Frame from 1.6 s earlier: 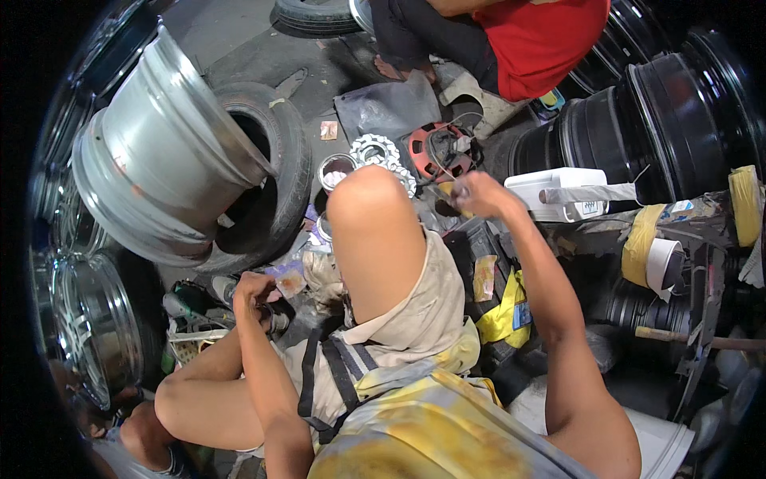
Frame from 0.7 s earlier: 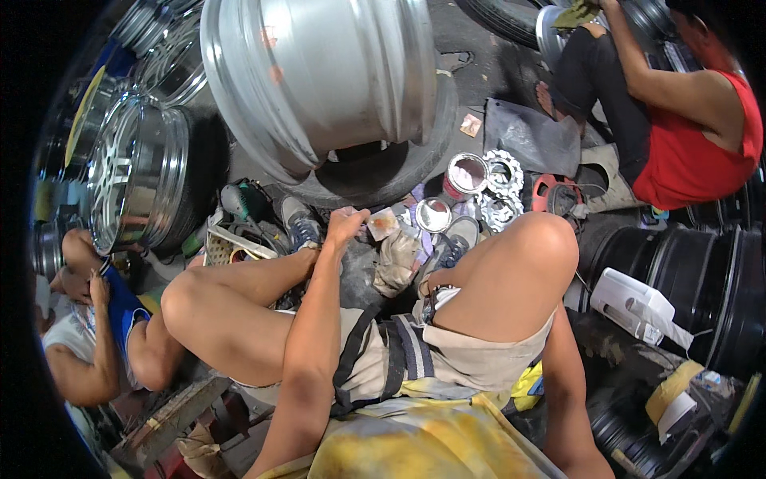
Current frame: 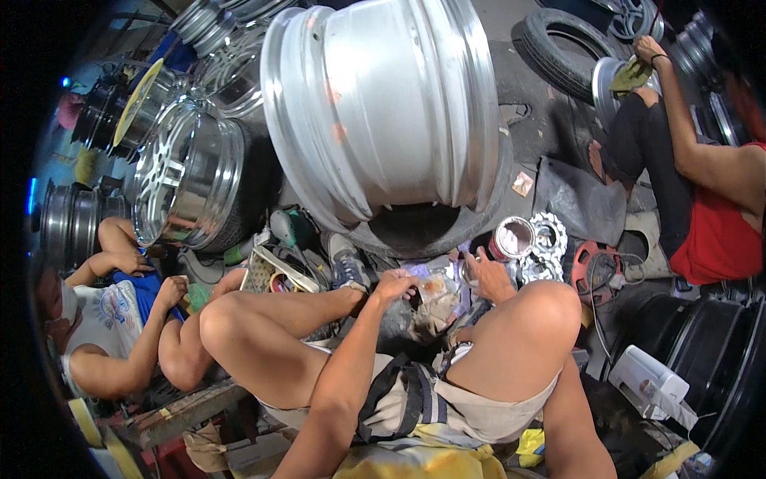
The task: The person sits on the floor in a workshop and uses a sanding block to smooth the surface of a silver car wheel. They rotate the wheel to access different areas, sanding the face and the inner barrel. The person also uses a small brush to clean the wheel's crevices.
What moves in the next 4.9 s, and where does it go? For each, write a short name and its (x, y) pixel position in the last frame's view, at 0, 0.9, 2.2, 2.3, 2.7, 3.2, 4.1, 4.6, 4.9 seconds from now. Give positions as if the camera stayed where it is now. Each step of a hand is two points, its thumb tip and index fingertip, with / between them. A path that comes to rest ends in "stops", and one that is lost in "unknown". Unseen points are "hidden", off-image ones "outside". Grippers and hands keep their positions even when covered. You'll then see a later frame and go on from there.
round metal can lid: (472, 272) (521, 238) hidden hidden (515, 239) stops
small square card with orange putty: (431, 286) (482, 282) (504, 277) stops
left hand: (418, 279)/(415, 283) (462, 283)/(461, 285) (311, 196)/(308, 212) (315, 188)/(317, 204) (278, 85)/(298, 118) (312, 152)/(314, 114) (309, 141)/(295, 121) (370, 222)/(376, 161) (378, 219)/(385, 175)
right hand: (476, 291)/(466, 253) (507, 252)/(532, 240) (480, 212)/(494, 200) (474, 205)/(489, 207) (474, 128)/(494, 156) (478, 109)/(507, 150) (491, 134)/(507, 168) (492, 141)/(505, 172) (494, 152)/(500, 174)

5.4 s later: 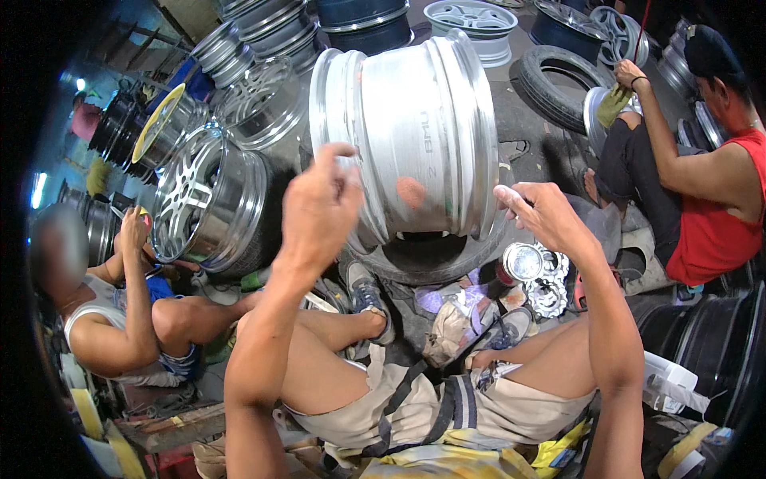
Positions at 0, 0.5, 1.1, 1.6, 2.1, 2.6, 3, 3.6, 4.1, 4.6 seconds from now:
silver five-spoke car wheel: (403, 138) (403, 148) (416, 160) (418, 146) (418, 137) (439, 138) (447, 131) (458, 120) (477, 123) (479, 123)
left hand: (355, 172)/(351, 154) (337, 197)/(346, 204) (276, 109)/(305, 134) (289, 110)/(308, 146) (301, 137)/(315, 152) (351, 135)/(352, 163) (441, 103)/(428, 125) (561, 103)/(540, 107) (564, 190)/(545, 148) (530, 244)/(517, 198)
right hand: (500, 191)/(512, 210) (481, 229)/(480, 228) (499, 250)/(512, 262) (489, 279)/(490, 274) (483, 292)/(488, 281) (514, 258)/(525, 246) (564, 207)/(566, 198) (531, 161)/(536, 174) (554, 159)/(558, 158) (554, 153)/(559, 154)

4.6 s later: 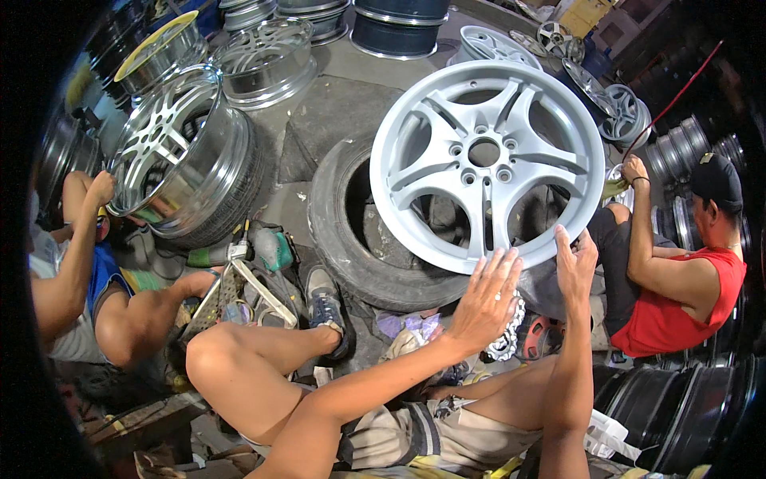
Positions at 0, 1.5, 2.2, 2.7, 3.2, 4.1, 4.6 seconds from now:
silver five-spoke car wheel: (486, 165) (492, 169) (493, 170) (481, 173) (458, 185) (459, 205) (447, 202)
left hand: (515, 301)/(519, 260) (474, 262)/(472, 246) (467, 260)/(467, 237) (385, 236)/(397, 223) (391, 269)/(393, 254) (394, 213)/(375, 186) (401, 237)/(365, 201)
right hand: (560, 227)/(561, 226) (558, 211)/(556, 219) (559, 213)/(557, 219) (553, 211)/(552, 218) (547, 187)/(540, 192) (544, 226)/(535, 249) (541, 221)/(528, 244)

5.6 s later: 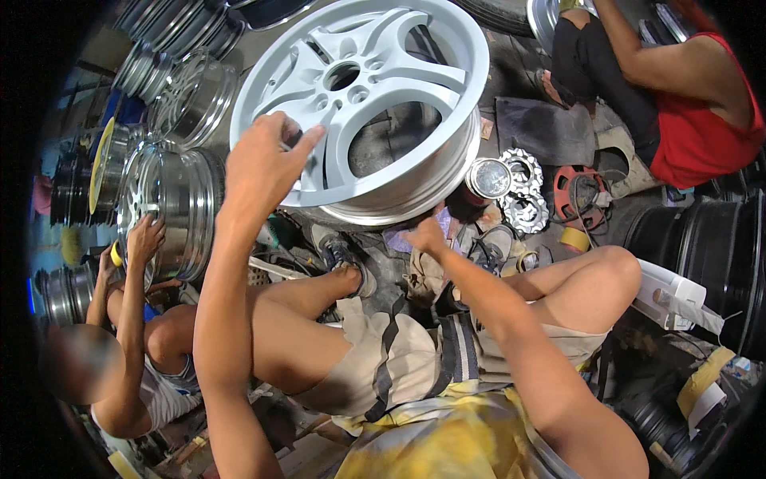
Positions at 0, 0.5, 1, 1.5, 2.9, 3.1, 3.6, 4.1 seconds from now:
folded purple sandpaper: hidden (434, 218) (429, 222) (439, 227) (481, 116) (484, 108) (468, 132) (467, 121)
left hand: (324, 131)/(292, 141) (364, 235)/(336, 236) (412, 244)/(402, 231) (425, 192)/(418, 191) (424, 66)/(414, 64) stops
right hand: (407, 237)/(422, 227) (429, 237)/(429, 227) (431, 231)/(441, 234) (442, 243)/(447, 227) (470, 102)/(471, 91) (470, 95)/(470, 86) (460, 106)/(461, 95) (466, 98)/(464, 89)

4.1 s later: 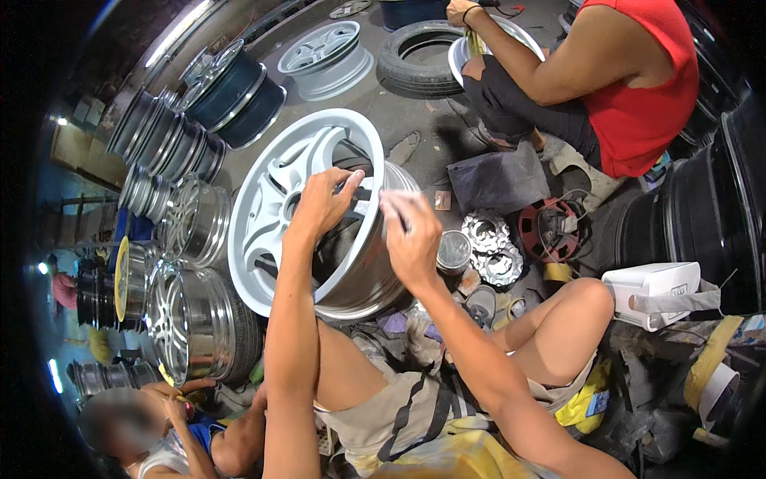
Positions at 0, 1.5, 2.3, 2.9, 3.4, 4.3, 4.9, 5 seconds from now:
folded purple sandpaper: (400, 216) (407, 190) (409, 192) (406, 183) (401, 185) (404, 190) (404, 195) (409, 204)

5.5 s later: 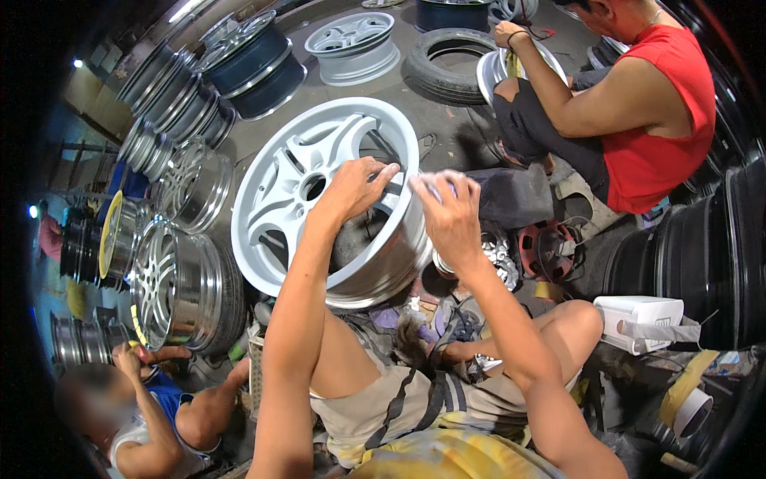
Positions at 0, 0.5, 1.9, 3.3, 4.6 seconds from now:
folded purple sandpaper: (438, 187) (412, 236) (406, 218) (430, 194) (429, 192)
left hand: (393, 171)/(385, 171) (388, 170)/(381, 171) (382, 165)/(372, 170) (398, 202)/(381, 154) (394, 205)/(379, 175)
right hand: (424, 207)/(415, 187) (405, 217)/(409, 198) (397, 210)/(400, 190) (423, 198)/(425, 192) (421, 191)/(424, 183)

